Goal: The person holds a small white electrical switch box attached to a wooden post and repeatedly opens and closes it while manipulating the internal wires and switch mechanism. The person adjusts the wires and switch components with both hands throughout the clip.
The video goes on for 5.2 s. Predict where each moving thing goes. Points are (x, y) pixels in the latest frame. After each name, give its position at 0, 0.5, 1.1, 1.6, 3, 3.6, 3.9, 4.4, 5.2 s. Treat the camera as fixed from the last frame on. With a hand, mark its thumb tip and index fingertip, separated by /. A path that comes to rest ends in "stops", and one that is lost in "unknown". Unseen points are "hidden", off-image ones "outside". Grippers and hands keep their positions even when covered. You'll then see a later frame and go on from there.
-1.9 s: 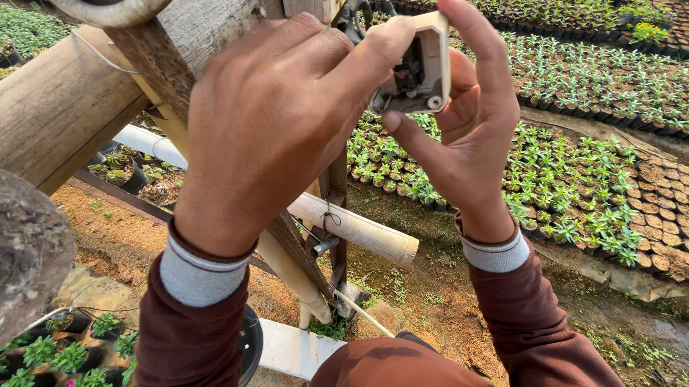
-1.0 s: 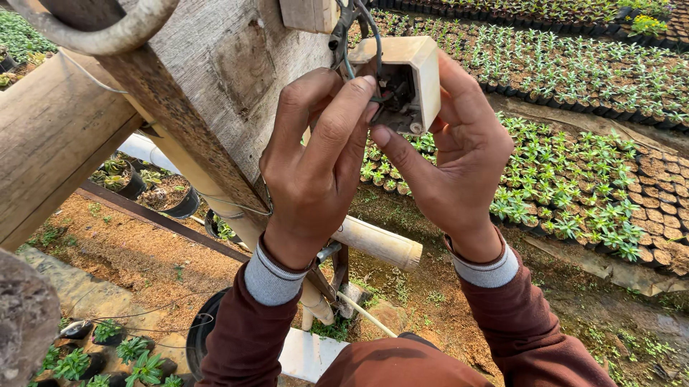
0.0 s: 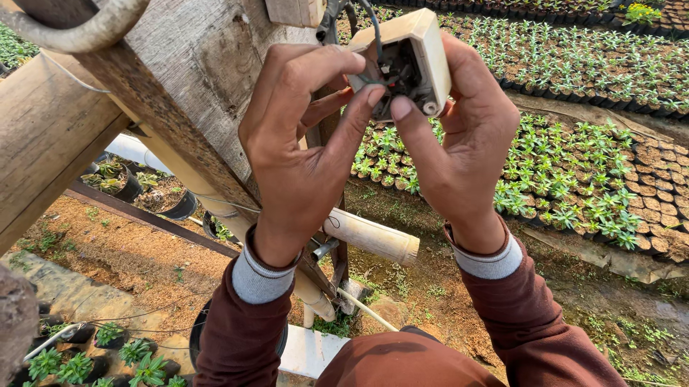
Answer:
small white electrical switch box: (398, 65) (390, 78) (374, 113) (375, 97) (367, 107) (358, 98) (371, 101) (381, 105) (377, 98)
left hand: (376, 86)/(356, 65) (364, 99)/(353, 81) (355, 128)/(346, 120) (360, 110)/(349, 109) (379, 142)/(343, 89) (376, 117)/(339, 94) (381, 115)/(347, 81) (393, 115)/(366, 89) (385, 103)/(368, 83)
right hand: (399, 99)/(420, 39) (377, 102)/(402, 60) (365, 124)/(387, 99) (362, 109)/(389, 80) (375, 113)/(367, 91) (377, 113)/(381, 102) (390, 100)/(396, 97) (409, 107)/(416, 102) (410, 105)/(416, 98)

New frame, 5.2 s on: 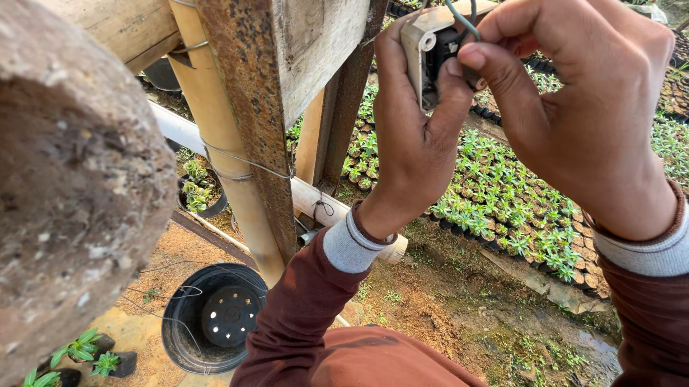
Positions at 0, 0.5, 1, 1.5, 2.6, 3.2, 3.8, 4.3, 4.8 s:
small white electrical switch box: (444, 54) (437, 47) (446, 55) (446, 66) (445, 82) (446, 80) (447, 86) (418, 83) (403, 80)
left hand: (454, 62)/(432, 33) (444, 59)/(436, 32) (454, 59)/(445, 42) (440, 83)/(443, 38) (441, 95)/(440, 53) (449, 87)/(448, 57) (450, 99)/(427, 50) (418, 97)/(402, 45) (409, 96)/(405, 56)
right hand: (488, 70)/(501, 60) (476, 54)/(489, 41) (501, 62)/(509, 50) (502, 78)/(502, 63) (502, 94)/(500, 71) (504, 101)/(504, 76) (505, 98)/(501, 82) (441, 85)/(440, 75) (459, 89)/(440, 56)

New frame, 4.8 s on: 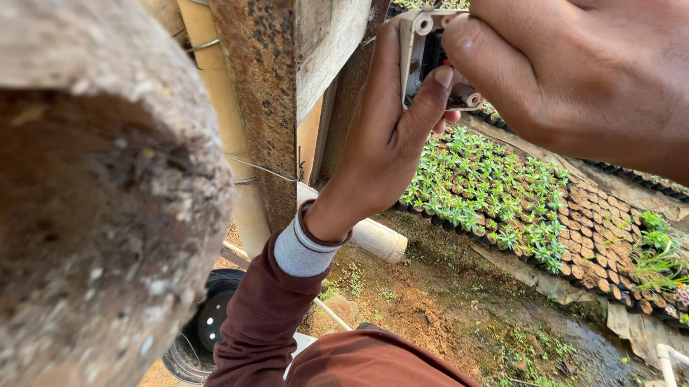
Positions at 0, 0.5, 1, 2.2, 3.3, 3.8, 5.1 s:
small white electrical switch box: (435, 59) (418, 43) (430, 47) (447, 60) (452, 55) (448, 46) (423, 57)
left hand: (443, 76)/(436, 33) (426, 64)/(405, 4) (434, 63)/(417, 4) (441, 70)/(443, 26) (456, 83)/outside (461, 71)/(440, 3) (438, 81)/(413, 17)
right hand: (496, 69)/(481, 32) (478, 68)/(454, 25) (474, 80)/(474, 46) (514, 65)/(511, 50) (507, 78)/(511, 71) (491, 85)/(501, 77) (477, 85)/(481, 82)

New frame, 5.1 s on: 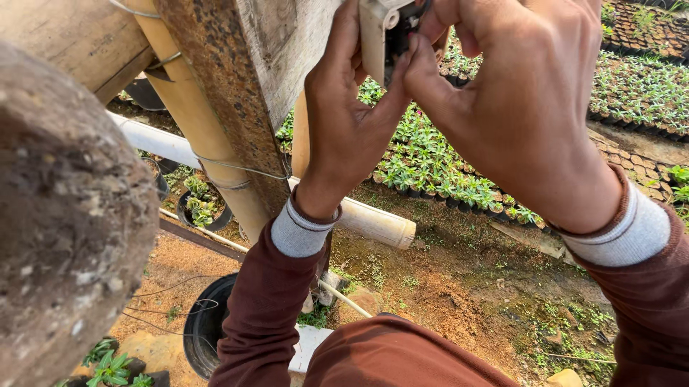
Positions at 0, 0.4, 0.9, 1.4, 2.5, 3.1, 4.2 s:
small white electrical switch box: (392, 34) (397, 33) (397, 31) (431, 13) (434, 3) (441, 11) (438, 14)
left hand: (411, 56)/outside (400, 63)/outside (397, 62)/outside (397, 58)/outside (446, 35)/outside (436, 51)/outside (410, 23)/outside
right hand: (451, 54)/(453, 50) (483, 61)/(476, 61) (463, 50)/(487, 11) (456, 38)/outside (432, 25)/outside (443, 33)/outside (443, 59)/outside

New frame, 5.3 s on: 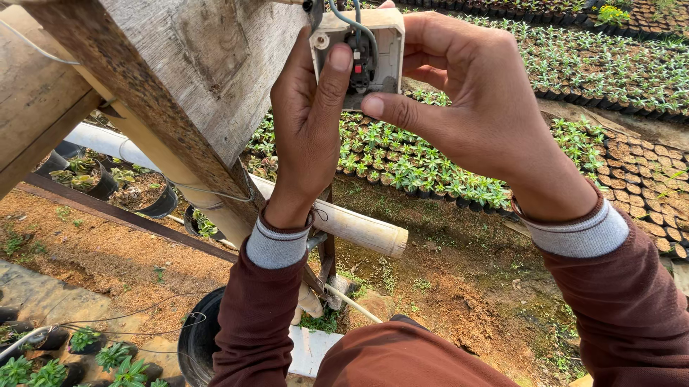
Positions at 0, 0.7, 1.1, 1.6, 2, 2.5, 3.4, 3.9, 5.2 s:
small white electrical switch box: (358, 59) (358, 55) (359, 56) (361, 59) (361, 61) (364, 63) (353, 66) (346, 68) (345, 69)
left hand: (339, 63)/(358, 42) (339, 60)/(348, 31) (340, 60)/(351, 31) (345, 60)/(361, 29) (342, 69)/(359, 28) (344, 65)/(361, 27) (333, 68)/(348, 35) (324, 70)/(352, 38) (338, 92)/(352, 32)
right hand: (368, 111)/(367, 39) (355, 105)/(351, 32) (365, 108)/(364, 33) (367, 113)/(372, 37) (361, 111)/(366, 36) (364, 116)/(372, 44) (352, 118)/(350, 37) (352, 127)/(357, 45) (346, 125)/(372, 46)

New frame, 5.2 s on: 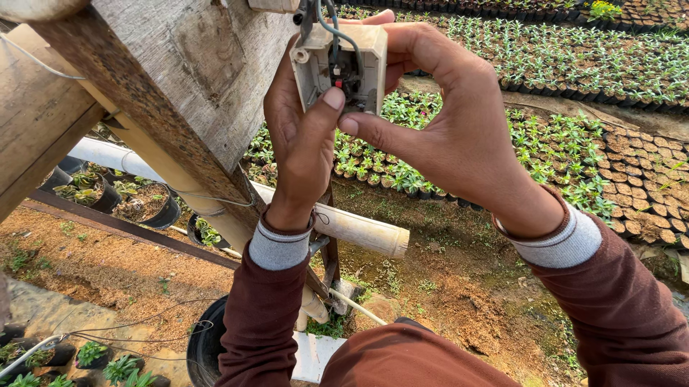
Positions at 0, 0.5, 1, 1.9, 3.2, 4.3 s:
small white electrical switch box: (340, 69) (339, 68) (347, 67) (351, 63) (324, 57) (328, 52)
left hand: (334, 92)/(346, 33) (334, 89)/(343, 36) (340, 87)/(349, 41) (344, 78)/(343, 30) (345, 83)/(301, 24) (338, 81)/(286, 14)
right hand: (344, 123)/(365, 46) (349, 123)/(365, 42) (354, 122)/(371, 44) (361, 121)/(381, 33) (384, 75)/(359, 36) (366, 82)/(331, 69)

